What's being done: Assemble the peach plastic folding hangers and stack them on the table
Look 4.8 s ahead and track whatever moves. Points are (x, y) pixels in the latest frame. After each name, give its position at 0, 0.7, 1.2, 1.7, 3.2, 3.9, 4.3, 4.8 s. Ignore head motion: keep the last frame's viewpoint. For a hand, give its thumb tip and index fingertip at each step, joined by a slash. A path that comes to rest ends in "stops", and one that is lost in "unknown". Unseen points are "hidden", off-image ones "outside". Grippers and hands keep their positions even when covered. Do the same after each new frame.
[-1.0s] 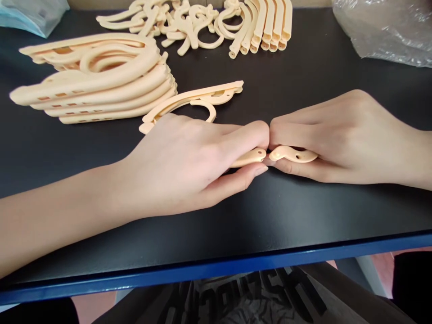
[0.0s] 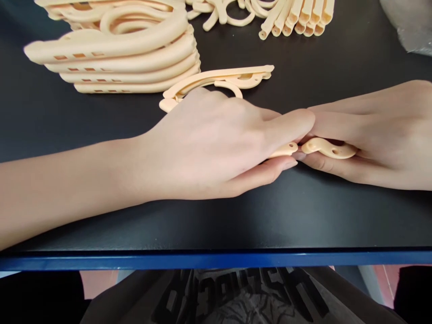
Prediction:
peach folding hanger with hook: (216, 79) (216, 80) (214, 88) (214, 79) (214, 70) (211, 59) (214, 48) hidden
peach curved hanger arm: (280, 150) (284, 150) (279, 154) (281, 152) (277, 150) (275, 146) (291, 149) (303, 162)
small peach wavy hanger extension: (331, 148) (332, 147) (335, 148) hidden (329, 145) (321, 143) (328, 148) (347, 161)
left hand: (285, 157)/(275, 149) (279, 152)/(289, 129) unknown

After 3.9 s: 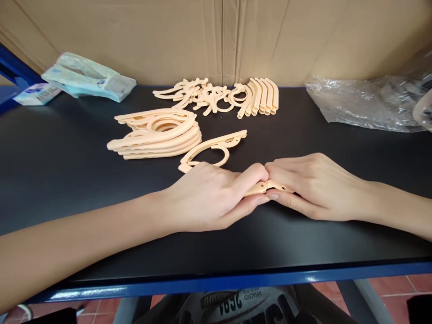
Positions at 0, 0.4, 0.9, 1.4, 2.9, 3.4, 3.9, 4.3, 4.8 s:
peach folding hanger with hook: (211, 146) (212, 143) (211, 138) (218, 141) (218, 139) (217, 138) (215, 138) (221, 138) (221, 136)
peach curved hanger arm: (251, 190) (259, 193) (261, 203) (263, 207) (263, 198) (263, 196) (266, 199) (271, 205) (268, 203)
small peach wavy hanger extension: (279, 187) (282, 191) (289, 200) (286, 203) (290, 190) (291, 186) (291, 189) (290, 201) (291, 203)
left hand: (261, 194)/(257, 185) (270, 199)/(259, 190) (279, 214)/(264, 199) (287, 221)/(267, 204) (281, 205)/(274, 187) (286, 206)/(277, 184) (285, 207)/(279, 186) (286, 213)/(273, 199) (282, 212)/(275, 200)
right hand: (268, 195)/(274, 194) (266, 191)/(274, 195) (265, 195)/(278, 205) (266, 193)/(274, 208) (266, 193)/(289, 199) (266, 192)/(289, 199) (266, 193)/(294, 201) (265, 197)/(292, 209) (265, 197)/(287, 210)

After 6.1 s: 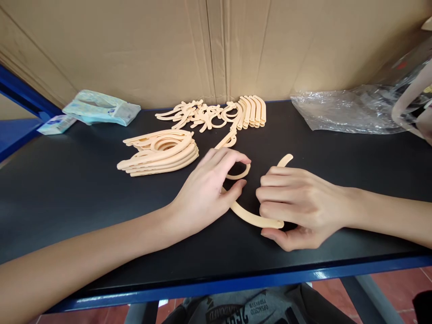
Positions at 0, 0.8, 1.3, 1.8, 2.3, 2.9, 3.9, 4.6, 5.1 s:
peach folding hanger with hook: (227, 151) (232, 166) (240, 164) (242, 180) (245, 183) (233, 177) (237, 180) (239, 182) (243, 202)
peach curved hanger arm: (251, 218) (249, 227) (249, 231) (261, 202) (262, 206) (271, 199) (268, 207) (268, 208) (290, 208)
small peach wavy hanger extension: (283, 167) (266, 180) (280, 186) (283, 167) (286, 150) (293, 147) (306, 157) (318, 150) (306, 148)
left hand: (239, 179)/(248, 166) (234, 180)/(249, 159) (244, 178)/(251, 158) (227, 162)/(242, 156) (241, 183)/(261, 181) (227, 174)/(244, 166) (247, 186)/(252, 171) (248, 188)/(249, 173) (246, 182)/(248, 183)
right hand: (263, 227)/(279, 223) (272, 233)/(279, 232) (269, 244)/(280, 238) (290, 184)/(289, 187) (295, 187)/(297, 194) (285, 203)/(305, 193) (255, 208)/(269, 214) (263, 215)/(272, 217) (274, 230)/(301, 213)

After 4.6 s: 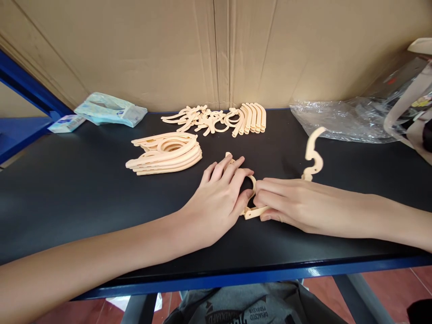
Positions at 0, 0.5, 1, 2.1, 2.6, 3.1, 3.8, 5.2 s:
peach folding hanger with hook: (240, 184) (243, 201) (253, 197) (254, 195) (240, 199) stops
peach curved hanger arm: (267, 208) (287, 208) (293, 194) (301, 194) (297, 174) (294, 157) (283, 175) (275, 191)
small peach wavy hanger extension: (313, 155) (302, 153) (275, 161) (398, 136) (290, 162) (234, 175) (197, 176) (238, 183)
left hand: (248, 189)/(250, 175) (247, 183)/(249, 183) (265, 206)/(266, 196) (264, 205)/(265, 196) (259, 199)/(265, 156) (245, 173)/(253, 168) (261, 196)/(251, 185) (243, 173)/(258, 141)
right hand: (262, 214)/(270, 216) (271, 228)/(297, 213) (274, 215)/(299, 209) (279, 205)/(298, 210) unknown

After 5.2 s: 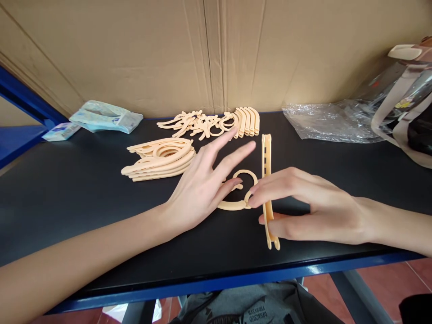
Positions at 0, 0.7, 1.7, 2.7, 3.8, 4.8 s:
peach folding hanger with hook: (233, 198) (233, 198) (233, 198) (230, 185) (227, 183) (225, 179)
peach curved hanger arm: (267, 193) (294, 167) (280, 178) (274, 190) (272, 184) hidden
small peach wavy hanger extension: (233, 187) hidden hidden (226, 189) (222, 185) (224, 182)
left hand: (237, 177)/(250, 146) (241, 180)/(240, 185) (248, 216)/(242, 205) (246, 194)/(249, 193) (247, 190)/(248, 189) (240, 193)/(245, 182)
right hand: (268, 224)/(251, 207) (325, 137)/(308, 151) (269, 193)/(287, 190) (265, 202)/(278, 199) (263, 197)/(277, 199) unknown

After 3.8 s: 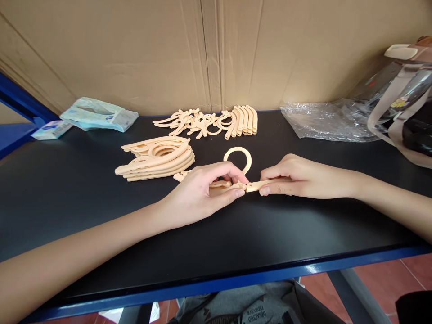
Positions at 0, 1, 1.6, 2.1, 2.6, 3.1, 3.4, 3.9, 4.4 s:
peach folding hanger with hook: (224, 183) (223, 179) (225, 183) (224, 182) (224, 185) (225, 184) (237, 174) (218, 182) (214, 176)
peach curved hanger arm: (270, 184) hidden (272, 182) (268, 182) (267, 185) (268, 187) (278, 170) (277, 182) (286, 175)
small peach wavy hanger extension: (220, 184) (221, 182) hidden hidden hidden hidden (195, 172) (239, 202) (297, 163)
left hand: (245, 189)/(247, 188) (238, 193)/(243, 182) (243, 194)/(244, 184) (248, 195)/(250, 179) (251, 199)/(249, 187) (246, 195)/(255, 168) (228, 184)/(250, 166) (270, 285)/(281, 276) (264, 200)/(282, 183)

